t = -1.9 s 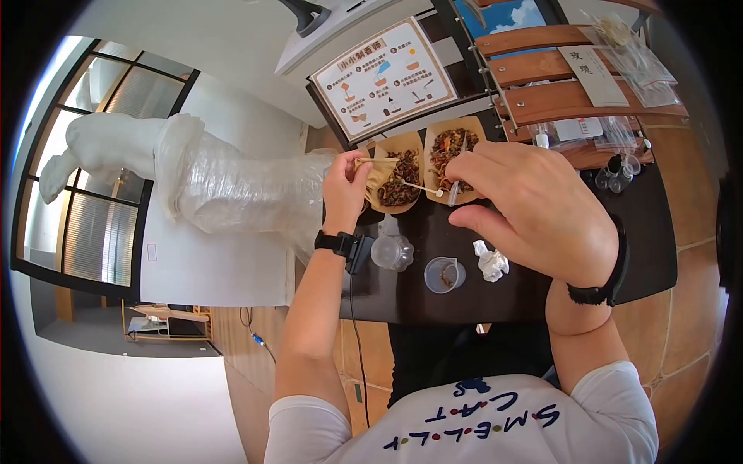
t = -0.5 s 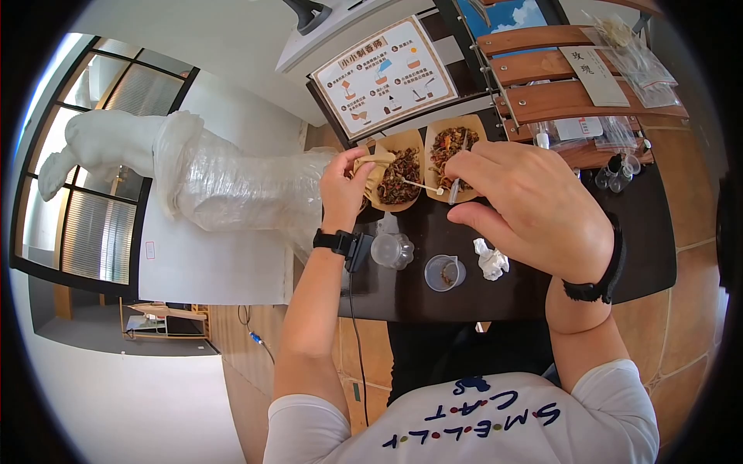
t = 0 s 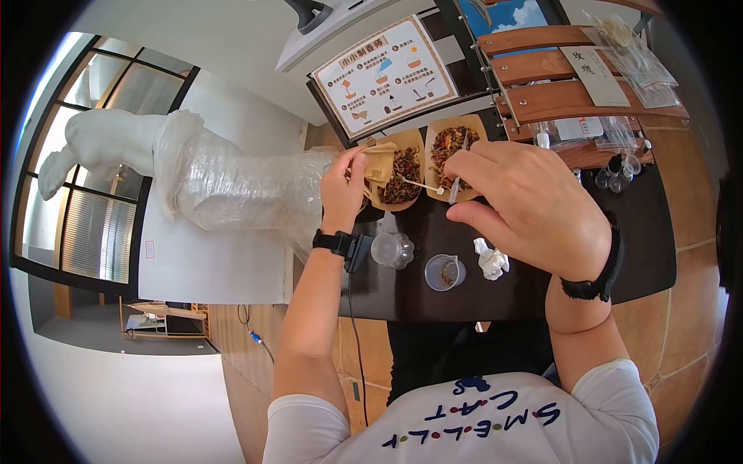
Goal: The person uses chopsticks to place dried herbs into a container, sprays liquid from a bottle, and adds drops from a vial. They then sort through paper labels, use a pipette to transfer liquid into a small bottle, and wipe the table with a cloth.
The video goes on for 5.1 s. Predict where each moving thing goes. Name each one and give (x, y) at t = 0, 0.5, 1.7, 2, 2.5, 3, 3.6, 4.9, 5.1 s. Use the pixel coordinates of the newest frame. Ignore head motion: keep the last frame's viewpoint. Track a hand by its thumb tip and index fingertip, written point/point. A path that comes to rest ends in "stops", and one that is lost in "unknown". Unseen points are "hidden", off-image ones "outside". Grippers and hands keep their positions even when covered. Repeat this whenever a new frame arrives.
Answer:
brown paper filter: (378, 165) (373, 166) (369, 173) (376, 200) (387, 222) (394, 222) (402, 242) (431, 267) (434, 266)
left hand: (361, 156)/(359, 152) (353, 158)/(355, 152) (345, 162)/(352, 155) (355, 187)/(366, 175) (384, 213)/(387, 193) (391, 228)/(374, 192) (379, 240)/(370, 209) (432, 279)/(418, 249) (445, 297)/(430, 270)
right hand: (460, 207)/(472, 180) (449, 209)/(453, 179) (430, 214)/(435, 191) (417, 212)/(407, 186) (414, 211)/(391, 203) (422, 214)/(407, 210) (440, 226)/(431, 225) (442, 256)/(425, 226) (442, 249)/(423, 217)

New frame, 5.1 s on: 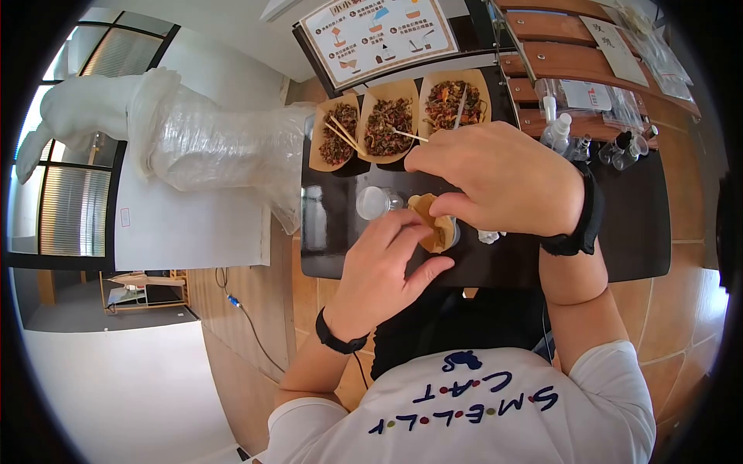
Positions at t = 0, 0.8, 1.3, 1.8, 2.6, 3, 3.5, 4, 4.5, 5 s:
brown paper filter: (432, 224) (438, 227) (439, 228) (425, 237) (415, 252) stops
clear plastic jar with white lid: (377, 204) (377, 204) (377, 204) (377, 204) (377, 204) (373, 213) (352, 230) stops
crumpled white tissue: (489, 237) (489, 237) (489, 237) (478, 224) (407, 201) (423, 211) (320, 195) (320, 187) (348, 177) (430, 200)
left hand: (443, 259)/(428, 228) (455, 269)/(438, 246) (443, 257)/(438, 237) (424, 263)/(423, 256) (383, 232)/(329, 194) (392, 230)/(352, 190) (371, 243)/(337, 216) (372, 246)/(340, 219) stops
right hand: (445, 204)/(424, 166) (441, 197)/(436, 167) (458, 183)/(445, 145) (499, 239)/(491, 221) (432, 202)/(413, 198) (439, 210)/(429, 208) (337, 197)/(329, 192) (345, 195)/(344, 190) (377, 191)/(366, 184) (452, 221)/(437, 204)

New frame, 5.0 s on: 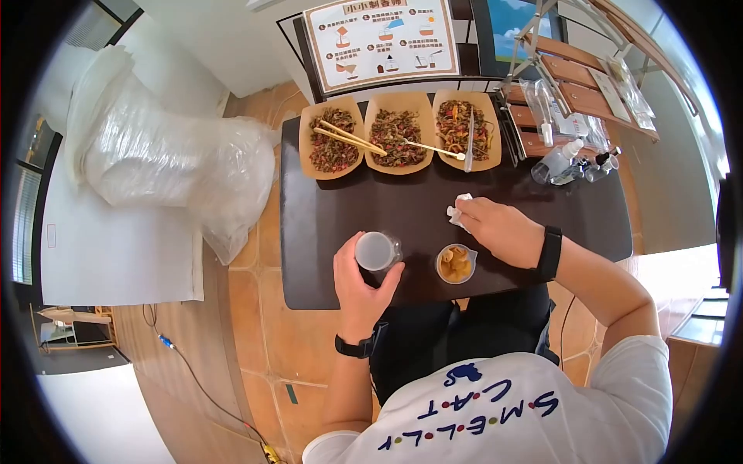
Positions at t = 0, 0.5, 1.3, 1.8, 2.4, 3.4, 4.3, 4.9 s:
brown paper filter: (455, 263) (455, 263) (455, 263) (455, 263) (435, 268) (463, 222) stops
small clear measuring cup: (456, 263) (456, 263) (456, 263) (456, 263) (431, 269) (460, 223) stops
clear plastic jar with white lid: (377, 252) (379, 252) (392, 241) (403, 223) stops
crumpled white tissue: (459, 211) (426, 174) (498, 197) (472, 229) (466, 243) (488, 254) (487, 267) (548, 253)
left hand: (395, 266)/(361, 234) (397, 265)/(360, 235) (413, 258)/(368, 224) (426, 282)/(367, 252) (452, 279)/(417, 241) (434, 293)/(404, 272) (418, 257)/(362, 220) (418, 261)/(370, 228)
right hand: (476, 231)/(461, 215) (451, 200)/(433, 176) (508, 216)/(500, 211) (477, 237)/(474, 234) (476, 247)/(471, 248) (497, 270)/(494, 261) (494, 280)/(492, 273) (551, 259)/(547, 254)

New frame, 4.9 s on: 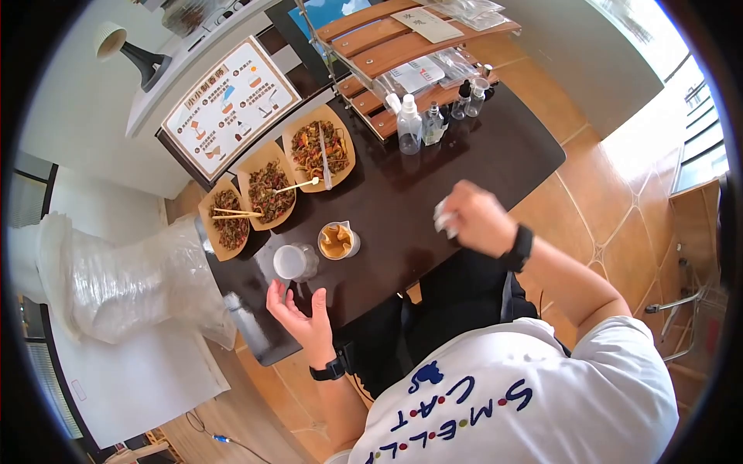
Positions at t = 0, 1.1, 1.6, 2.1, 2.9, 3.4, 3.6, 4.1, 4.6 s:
crumpled white tissue: (445, 218) (402, 219) (395, 275) (405, 242) (395, 231) stops
left hand: (322, 289)/(273, 281) (318, 286)/(275, 280) (319, 285)/(276, 280) (316, 286)/(276, 279) (304, 288)/(277, 281) (357, 396)/(354, 395) (368, 404)/(370, 405) (379, 406)/(379, 408) (382, 410)/(382, 413)
right hand: (455, 220)/(448, 218) (405, 223)/(398, 220) (403, 273)/(391, 278) (420, 249)/(409, 252) (406, 234)/(392, 230) (370, 176)/(367, 161) (358, 183)/(357, 164) (368, 182)/(371, 160) (375, 180)/(378, 164)

